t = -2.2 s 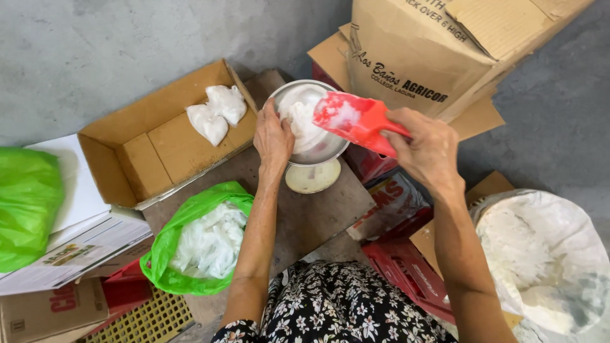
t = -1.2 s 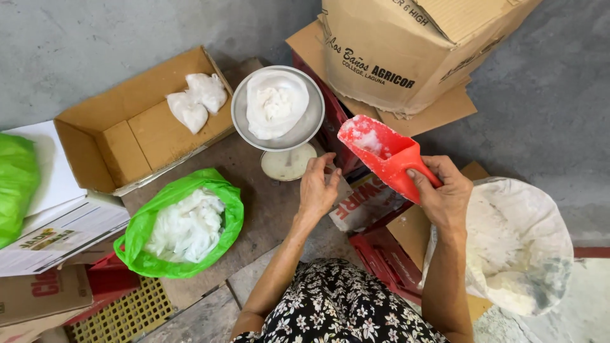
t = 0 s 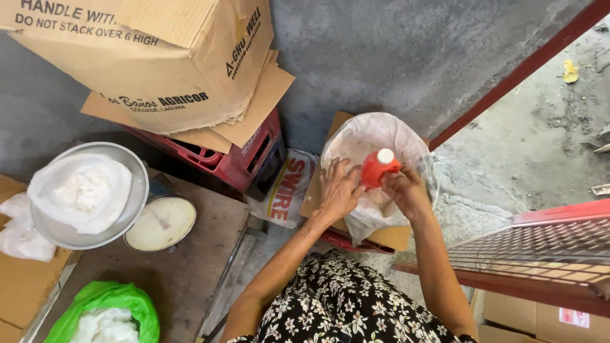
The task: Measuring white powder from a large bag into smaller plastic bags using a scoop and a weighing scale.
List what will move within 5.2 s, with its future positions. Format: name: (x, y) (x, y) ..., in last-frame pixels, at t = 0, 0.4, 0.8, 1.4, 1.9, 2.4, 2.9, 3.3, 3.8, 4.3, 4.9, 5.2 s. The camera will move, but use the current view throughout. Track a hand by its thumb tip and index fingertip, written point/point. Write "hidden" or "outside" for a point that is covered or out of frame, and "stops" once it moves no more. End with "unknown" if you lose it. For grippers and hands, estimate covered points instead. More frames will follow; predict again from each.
red plastic scoop: (378, 168) (383, 155) (373, 150) (371, 167) stops
small plastic bag of white powder: (81, 193) (81, 193) (81, 193) (81, 193) (81, 193) (81, 193) (65, 203) (81, 194) (28, 203) (28, 206) outside outside
left hand: (361, 188)/(358, 167) (342, 172)/(339, 154) (337, 178)/(331, 164) (361, 147)/(373, 148) (368, 178)/(362, 151) (123, 227)/(95, 213) (53, 230)/(31, 227) (59, 210)/(56, 204) outside outside outside outside
right hand: (398, 175)/(397, 163) (384, 166)/(386, 160) (379, 159)/(381, 155) (366, 163)/(356, 143) (382, 128)/(370, 119) (180, 172)/(170, 166) (56, 182)/(46, 158) (57, 166)/(60, 157) outside/(6, 149) outside outside (44, 188)/outside

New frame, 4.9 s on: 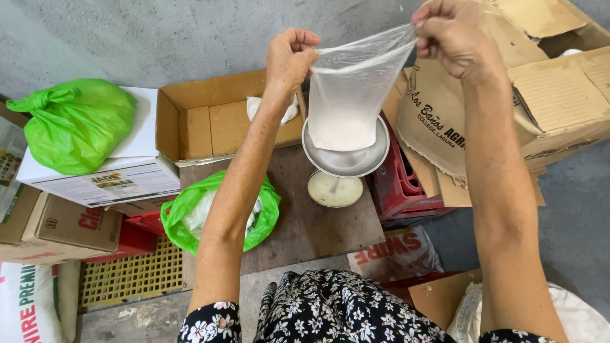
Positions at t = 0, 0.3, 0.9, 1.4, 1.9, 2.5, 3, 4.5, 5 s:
small plastic bag of white powder: (347, 107) (350, 109) (347, 127) (354, 127) (353, 133) (354, 135) (390, 139) (340, 143) (339, 142)
left hand: (312, 56)/(313, 44) (311, 55)/(311, 46) (346, 101)/(337, 70) (370, 138)/(364, 112) (356, 129)/(358, 132) (354, 124)/(348, 116) (383, 112)/(381, 106) (336, 135)/(337, 133) (333, 134)/(333, 129)
right hand: (416, 30)/(418, 25) (384, 128)/(391, 82) (347, 111)/(348, 104) (348, 107)/(348, 100) (376, 88)/(377, 77) (419, 128)/(424, 124) (336, 154)/(336, 142) (342, 127)/(343, 128) (339, 137)/(349, 115)

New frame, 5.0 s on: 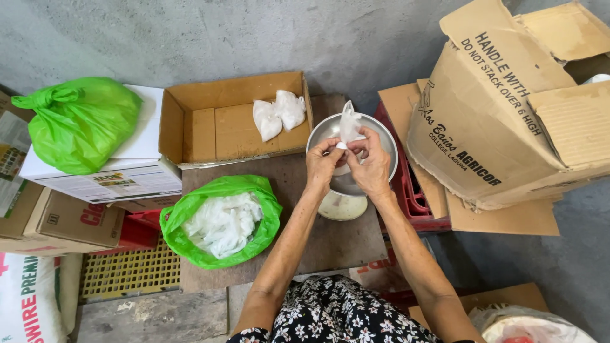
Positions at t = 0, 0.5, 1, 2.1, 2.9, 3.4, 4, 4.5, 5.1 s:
small plastic bag of white powder: (347, 152) (346, 153) (343, 153) (347, 152) (342, 143) (256, 181) (229, 147) (248, 109) (256, 116)
left hand: (342, 146)/(342, 141) (343, 145)/(344, 142) (342, 146)/(346, 142) (341, 152)/(340, 144) (315, 140)/(310, 137) (244, 181)/(246, 172) (223, 144)/(224, 141) (245, 105)/(246, 102) (217, 135)/(218, 132)
right hand: (348, 151)/(360, 129) (351, 140)/(367, 124) (348, 146)/(352, 142) (349, 137)/(349, 129) (352, 127)/(354, 124) (267, 161)/(270, 162) (236, 155)/(242, 146) (253, 118)/(260, 116) (258, 134)/(256, 133)

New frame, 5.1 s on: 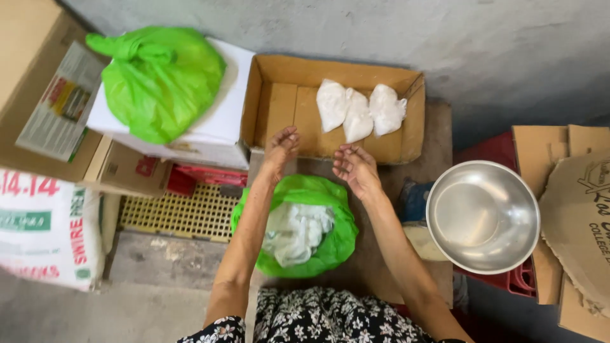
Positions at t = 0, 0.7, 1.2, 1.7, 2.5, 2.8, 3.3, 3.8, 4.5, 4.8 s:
empty clear plastic bag: hidden hidden (274, 232) (278, 238) (297, 226) (299, 237) (291, 235) (271, 229) (270, 227) (281, 220)
left hand: (294, 136)/(295, 130) (267, 255)/(258, 242) (243, 227)/(244, 229) (267, 243)/(265, 229) (270, 248)/(268, 232) (268, 244)/(270, 219) (260, 250)/(262, 228) (234, 217)/(236, 218) (250, 215)/(249, 213) (261, 211)/(262, 215)
right hand: (346, 151)/(343, 149) (308, 223)/(305, 206) (292, 216)/(295, 212) (294, 229)/(293, 223) (317, 224)/(315, 222) (324, 231)/(320, 228) (315, 231)/(314, 230) (306, 219)/(307, 217) (301, 207)/(302, 210) (312, 209)/(307, 211)

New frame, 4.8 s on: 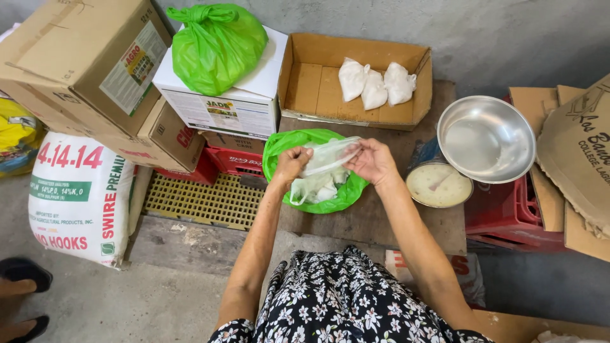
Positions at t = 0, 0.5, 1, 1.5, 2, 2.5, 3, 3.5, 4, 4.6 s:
empty clear plastic bag: (330, 156) (324, 166) (328, 168) (326, 163) (332, 166) (330, 168) (326, 167) (339, 170) (355, 176) (503, 162)
left hand: (311, 151)/(311, 156) (297, 141)/(301, 144) (316, 154)/(317, 160) (299, 158)/(301, 151) (308, 157)/(309, 158) (306, 158)/(311, 151) (298, 152)/(297, 147) (313, 178)/(328, 171) (328, 177)/(343, 153) (469, 169)/(510, 130)
right hand: (360, 141)/(355, 143) (340, 168)/(340, 169) (354, 152)/(348, 154) (355, 164)/(353, 166) (357, 152)/(350, 152) (359, 156)/(354, 157) (350, 167)/(350, 158) (361, 176)/(361, 155) (379, 192)/(377, 164) (543, 198)/(558, 158)

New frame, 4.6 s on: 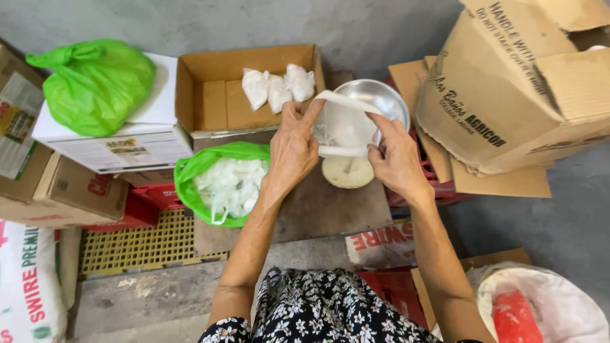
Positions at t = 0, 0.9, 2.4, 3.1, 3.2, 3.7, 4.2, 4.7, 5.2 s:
red plastic scoop: (515, 317) (515, 317) (512, 331) outside outside outside outside (533, 333) outside
empty clear plastic bag: (345, 126) (364, 127) (347, 119) stops
left hand: (306, 141)/(320, 98) (345, 126)/(354, 114) (474, 285)/(481, 279) (492, 315)/(470, 312) (488, 316)/(473, 311) (494, 318)/(487, 316) (494, 299)/(477, 270) (513, 283)/(508, 287) (523, 289)/(521, 269)
right hand: (371, 149)/(368, 112) (382, 136)/(391, 108) outside outside outside outside outside (537, 339)/outside outside

